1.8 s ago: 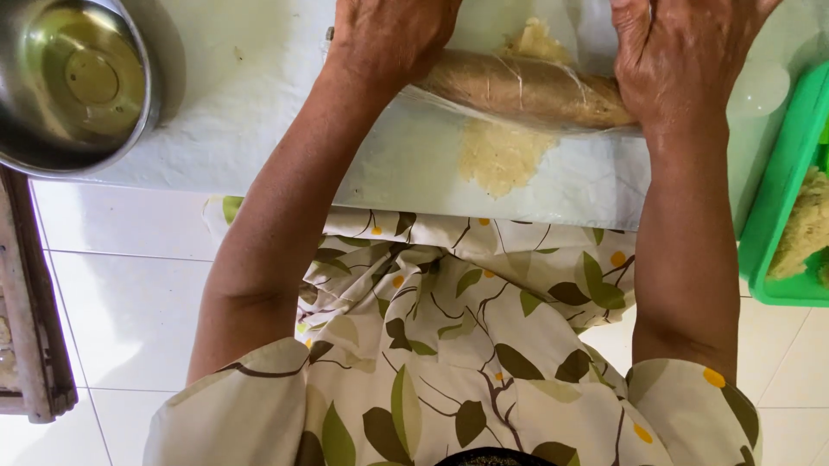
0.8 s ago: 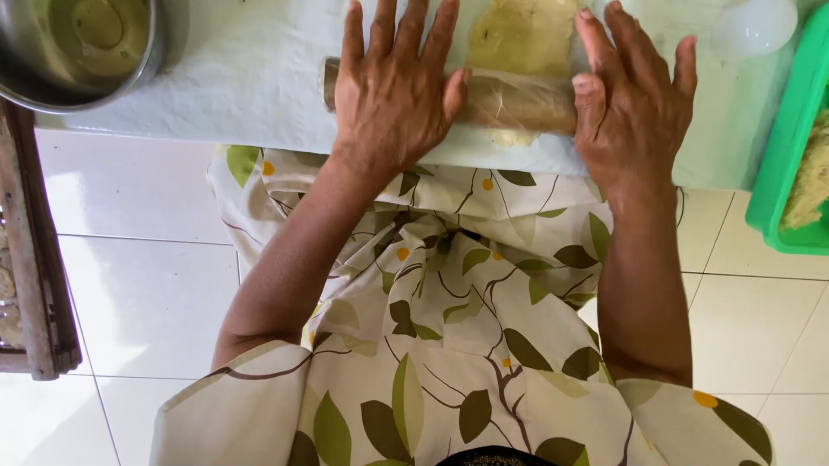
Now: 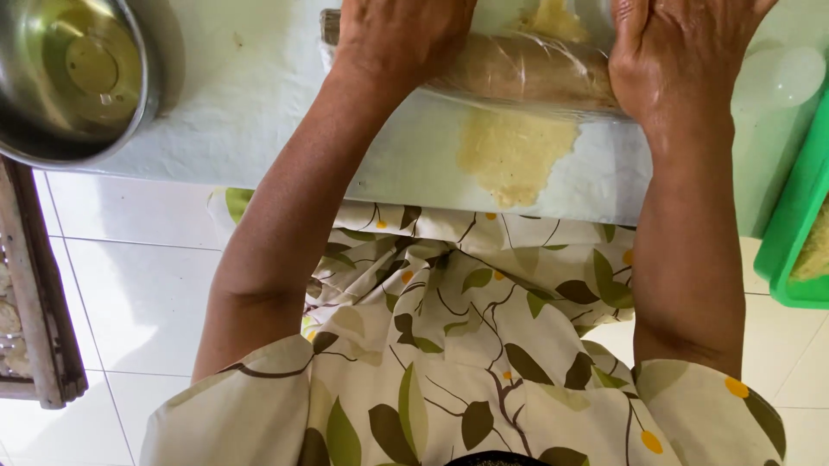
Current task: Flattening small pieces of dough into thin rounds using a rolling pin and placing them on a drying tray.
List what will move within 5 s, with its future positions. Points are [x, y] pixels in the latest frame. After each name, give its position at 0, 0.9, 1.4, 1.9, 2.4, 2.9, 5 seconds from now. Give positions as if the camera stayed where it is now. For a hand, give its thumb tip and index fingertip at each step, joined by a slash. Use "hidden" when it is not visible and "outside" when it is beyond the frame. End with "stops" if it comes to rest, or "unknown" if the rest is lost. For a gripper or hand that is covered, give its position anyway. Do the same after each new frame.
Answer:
plastic-wrapped wooden rolling pin: [503, 69] [499, 84] [498, 94] [494, 103] [495, 115] [437, 33] [503, 99]
flattened sheet of yellow dough: [527, 119] [527, 119] [527, 119] [527, 119] [527, 119] [504, 88] [511, 60]
right hand: [652, 9]/[640, 4] [610, 48]/outside [617, 80]/[607, 15] [595, 109]/[613, 51] [563, 158]/[619, 71] [496, 180]/[510, 165] [585, 33]/outside

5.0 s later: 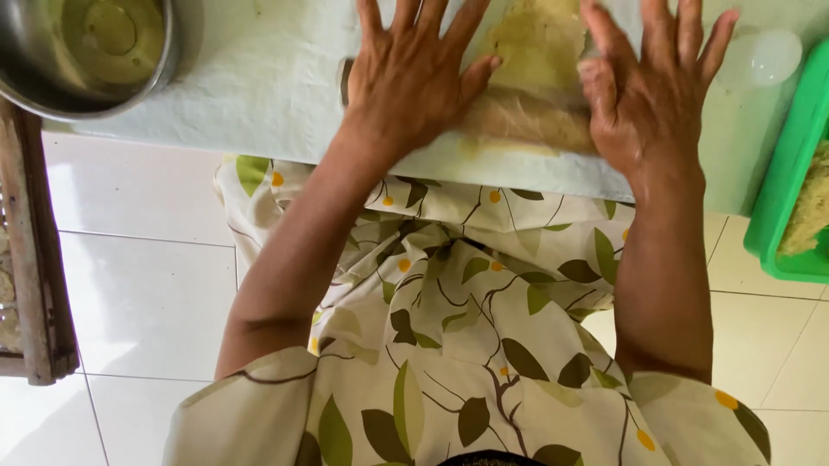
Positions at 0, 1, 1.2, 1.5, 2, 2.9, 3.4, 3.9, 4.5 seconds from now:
plastic-wrapped wooden rolling pin: [508, 114] [501, 99] [496, 122] [494, 132] [493, 137] [495, 121] [504, 114] [514, 106] [502, 132]
left hand: [491, 66]/outside [469, 35]/[456, 18] unknown
right hand: [592, 55]/[587, 8] [602, 23]/outside [587, 54]/[591, 1] [582, 86]/[577, 31] [585, 120]/[584, 64] [626, 72]/[620, 9] unknown

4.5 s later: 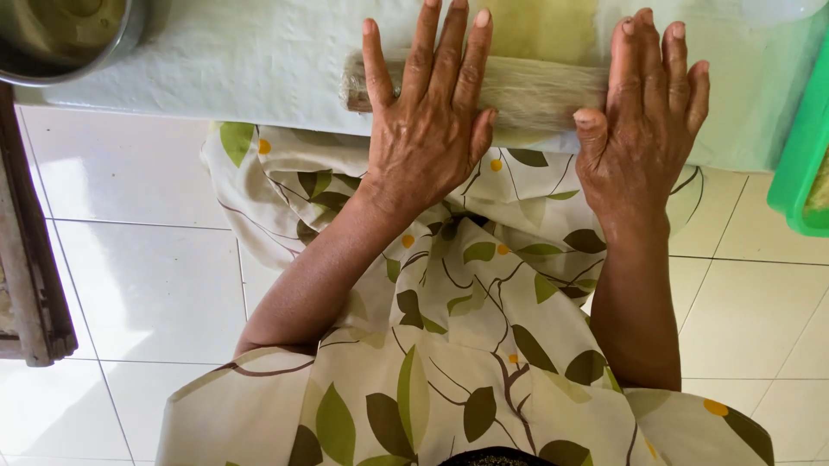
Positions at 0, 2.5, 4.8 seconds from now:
plastic-wrapped wooden rolling pin: [510, 92] outside outside
left hand: [491, 109]/[478, 15] outside outside
right hand: [583, 111]/[623, 26] outside outside

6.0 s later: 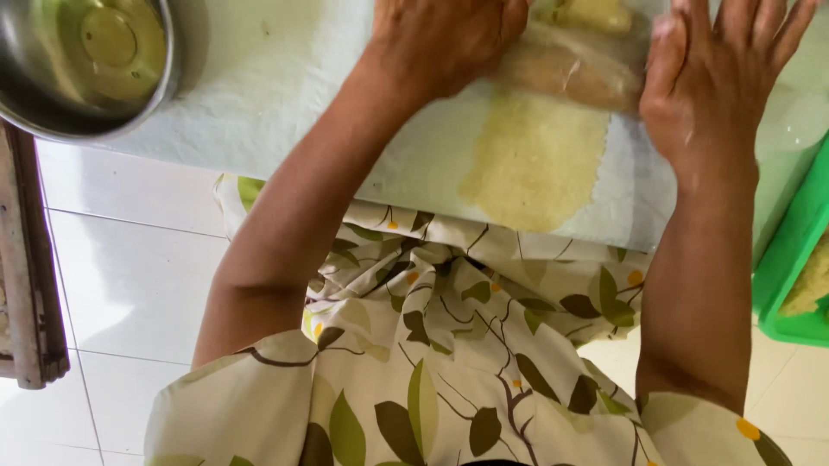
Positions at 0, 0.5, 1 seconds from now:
plastic-wrapped wooden rolling pin: [544, 65] [534, 77] [524, 94]
right hand: [685, 31]/outside [655, 70]/outside [631, 114]/[639, 51]

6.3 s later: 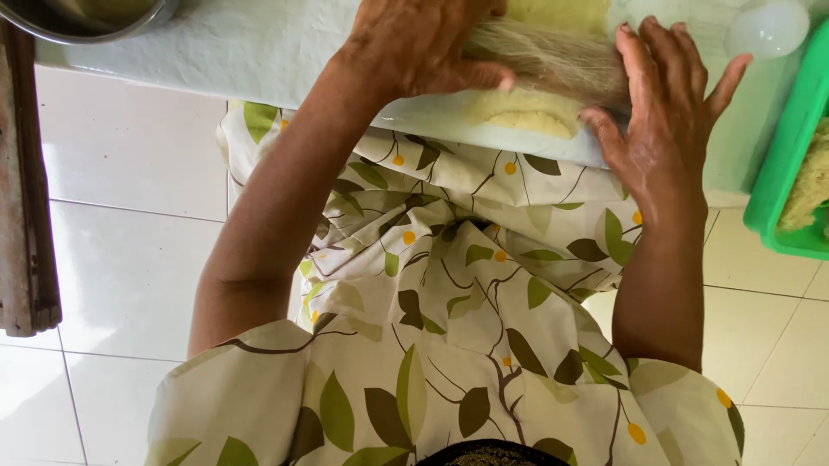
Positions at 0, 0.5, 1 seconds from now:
plastic-wrapped wooden rolling pin: [525, 54] [511, 150] [519, 118]
left hand: [510, 86]/[490, 10] [479, 184]/[471, 95] [518, 79]/[504, 1]
right hand: [585, 117]/[623, 37] [556, 192]/[605, 133] [642, 107]/[622, 61]

